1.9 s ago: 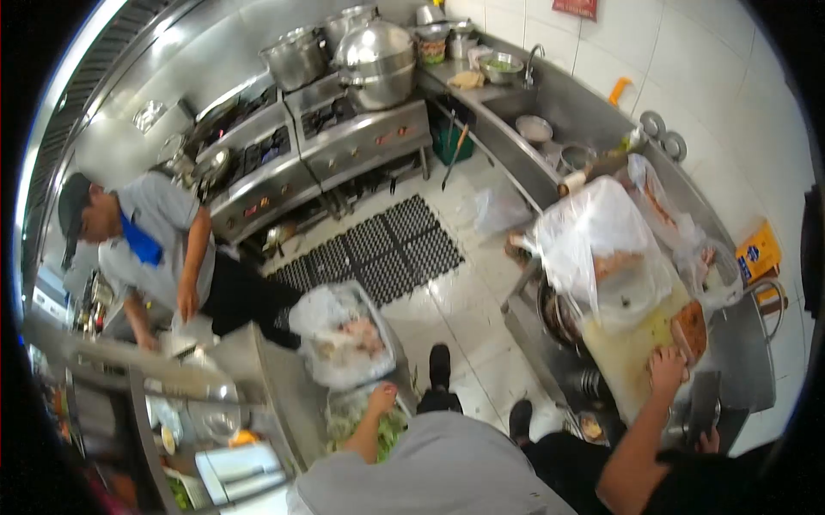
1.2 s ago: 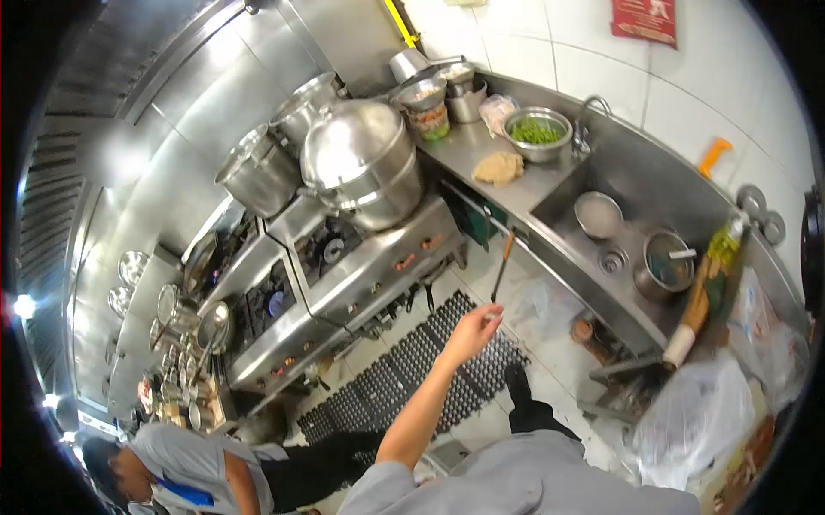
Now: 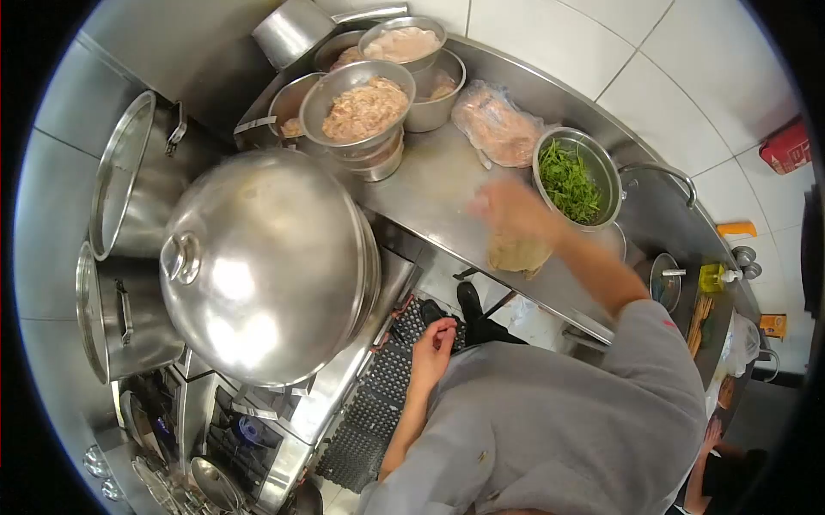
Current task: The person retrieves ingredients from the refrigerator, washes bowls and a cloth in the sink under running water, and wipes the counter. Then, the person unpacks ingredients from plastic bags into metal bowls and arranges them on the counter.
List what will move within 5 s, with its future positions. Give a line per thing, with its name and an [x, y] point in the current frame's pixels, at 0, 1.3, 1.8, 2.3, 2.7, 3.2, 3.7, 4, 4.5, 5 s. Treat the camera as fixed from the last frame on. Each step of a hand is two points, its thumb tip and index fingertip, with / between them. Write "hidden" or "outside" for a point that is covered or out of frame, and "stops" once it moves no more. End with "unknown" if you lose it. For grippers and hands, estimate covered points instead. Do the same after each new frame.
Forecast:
metal bowl of pale meat slices: [402, 44] [558, 116] [652, 274] [671, 289] [669, 303] [648, 485] outside outside outside outside
left hand: [450, 330]/[451, 322] [549, 126]/[538, 124] [671, 290]/[670, 282] [693, 333]/[695, 321] [688, 329]/[687, 321] [655, 472]/[657, 470] [642, 508]/[642, 504] outside unknown
right hand: [471, 209]/[480, 197] [619, 146]/[604, 154] [659, 271]/[674, 267] [671, 284]/[681, 285] [674, 306]/[689, 301] [635, 501]/[637, 493] outside outside outside outside

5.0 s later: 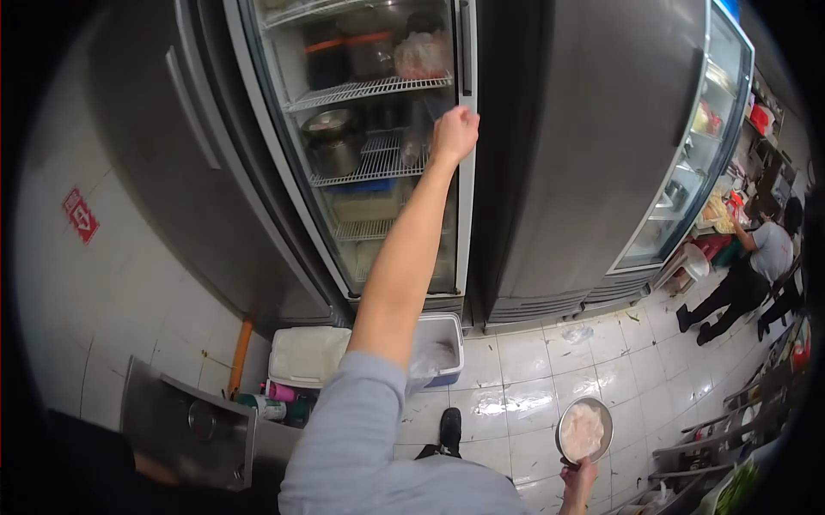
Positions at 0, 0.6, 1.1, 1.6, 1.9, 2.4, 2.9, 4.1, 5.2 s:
metal bowl of pale meat slices: [584, 430] [554, 316] [404, 152] [382, 148] [382, 148] [382, 148] [385, 146] hidden hidden
shallow steel bowl: [329, 124] [329, 124] [329, 124] [329, 124] [325, 126] [372, 120] [373, 117] [398, 478] outside
glass refrigerator door: [374, 142] [381, 141] [206, 226] [183, 214] [183, 214] [183, 214] [183, 214] [259, 270] [366, 280]
left hand: [477, 116]/[467, 109] [478, 82]/[463, 87] [198, 168]/[170, 194] [314, 149]/[312, 153] [316, 124]/[315, 135] [360, 116]/[359, 108] [356, 130]/[355, 132] [432, 475]/[424, 485] unknown
right hand: [580, 461]/[576, 454] [572, 334]/[569, 331] [432, 160]/[425, 167] [381, 117]/[383, 109] [340, 116]/[341, 110] [364, 124]/[361, 120] [395, 160]/[403, 153] [275, 302]/[265, 298] [447, 396]/[444, 387]

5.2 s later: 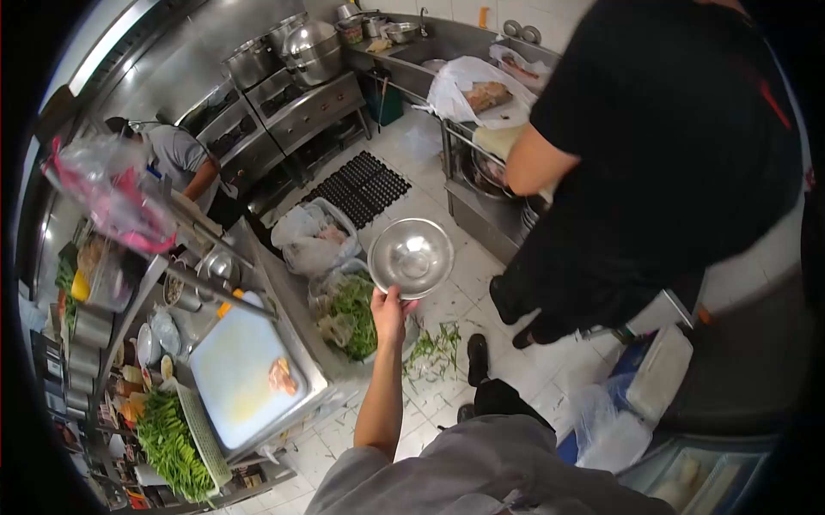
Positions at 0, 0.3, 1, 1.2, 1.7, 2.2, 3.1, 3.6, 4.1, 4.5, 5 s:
shallow steel bowl: [411, 257] [392, 216] [391, 137] [415, 76] [433, 64] stops
small steel pot of red meat: hidden hidden hidden hidden [374, 22] [374, 22] [379, 4] [384, 13] [391, 33] [411, 55] [424, 52]
left hand: [395, 286]/[395, 281] [378, 228]/[377, 230] [357, 117]/[359, 120] [349, 93]/[350, 95] [320, 188]/[318, 194] [345, 66]/[346, 69] [379, 8]/[379, 7] [373, 15]/[376, 13] [379, 30]/[383, 30] [409, 43]/[415, 45] [421, 43]/[425, 44]
right hand: [574, 476]/[581, 478] [536, 363]/[540, 359] [394, 120]/[396, 125] [404, 67]/[406, 72] [422, 42]/[424, 47] [416, 29]/[418, 33] [437, 38]/[437, 42] [422, 36]/[421, 39] [397, 22]/[400, 22] [417, 51]/[418, 53] [428, 49]/[428, 52]

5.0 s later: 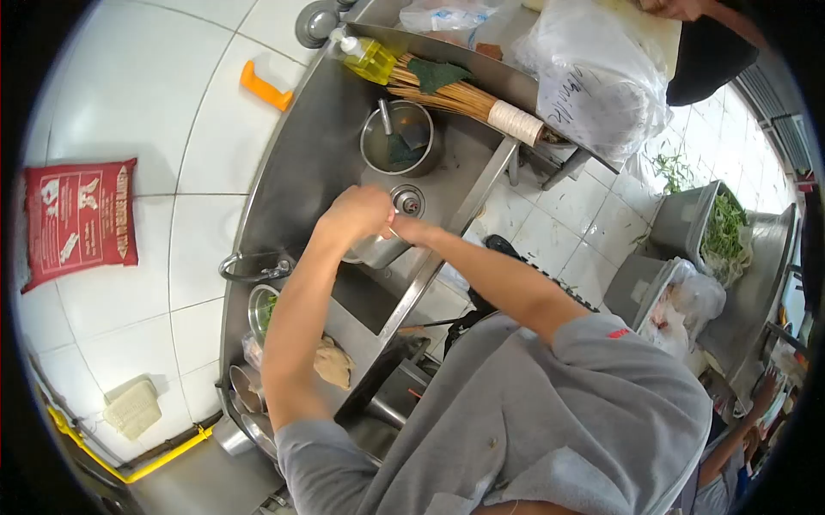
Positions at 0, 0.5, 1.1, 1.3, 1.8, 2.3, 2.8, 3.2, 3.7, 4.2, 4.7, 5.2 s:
small steel pot of red meat: [376, 239] [358, 239] [671, 316] [695, 316] [785, 173] [776, 174] hidden hidden hidden hidden hidden hidden
left hand: [382, 237]/[383, 224] [376, 280]/[370, 277] [620, 300]/[629, 289] [691, 273]/[699, 266] [748, 163]/[749, 158] unknown
right hand: [371, 226]/[370, 232] [427, 259]/[407, 234] [652, 330]/[662, 327] [681, 326]/[688, 326] [777, 191]/[781, 193] [772, 176]/[773, 183] unknown

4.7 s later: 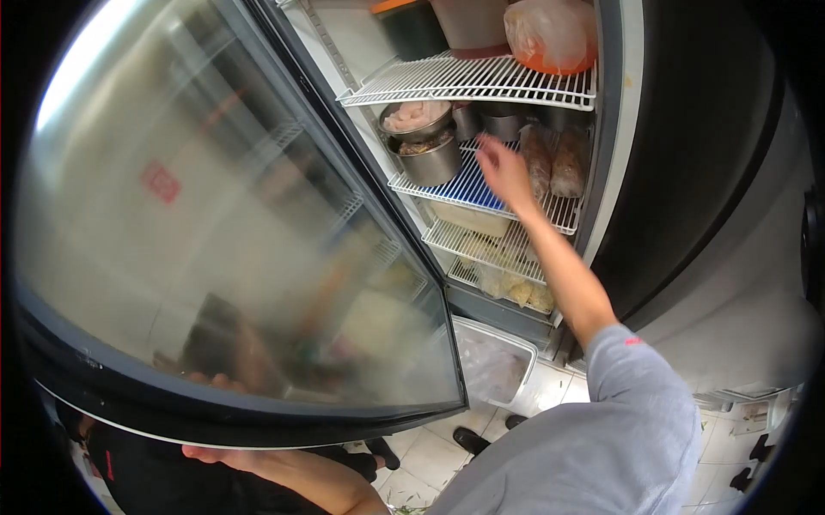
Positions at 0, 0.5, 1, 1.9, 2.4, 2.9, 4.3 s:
glass refrigerator door: [232, 238] [454, 140] [460, 292] hidden hidden hidden hidden
left hand: [178, 452]/[180, 385] [593, 288]/[509, 237] [449, 497]/[440, 487] outside outside outside [161, 512]/[166, 513]
right hand: [481, 162]/[480, 149] [526, 365]/[540, 331] [518, 329]/[545, 303] [350, 474]/[354, 469] [209, 490]/[210, 490] outside outside

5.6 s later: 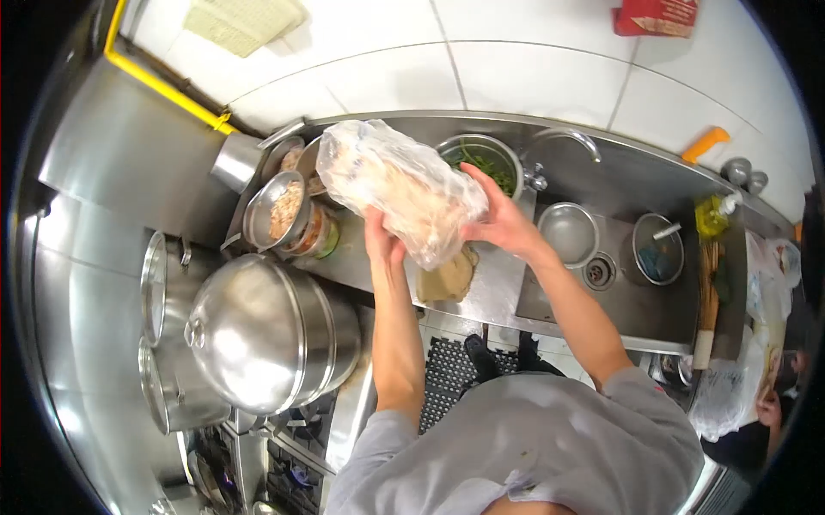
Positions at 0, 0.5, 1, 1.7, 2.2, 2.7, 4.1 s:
clear plastic bag of raw meat: [402, 191] [594, 245] [606, 248] [346, 269] [353, 312] [365, 329] [379, 368]
tan wiping cloth: [447, 276] [447, 276] [447, 276] [446, 258] [412, 204] [399, 176] [485, 261]
left hand: [382, 201]/[390, 183] [580, 251]/[579, 235] [600, 244]/[604, 233] [353, 293]/[338, 268] [364, 327]/[342, 307] [376, 341]/[354, 324] [390, 379]/[370, 361]
right hand: [461, 229]/[463, 179] [611, 290]/[624, 267] [643, 286]/[628, 265] [449, 277]/[438, 261] [394, 206]/[408, 185] [384, 186]/[376, 168] [491, 286]/[461, 276]

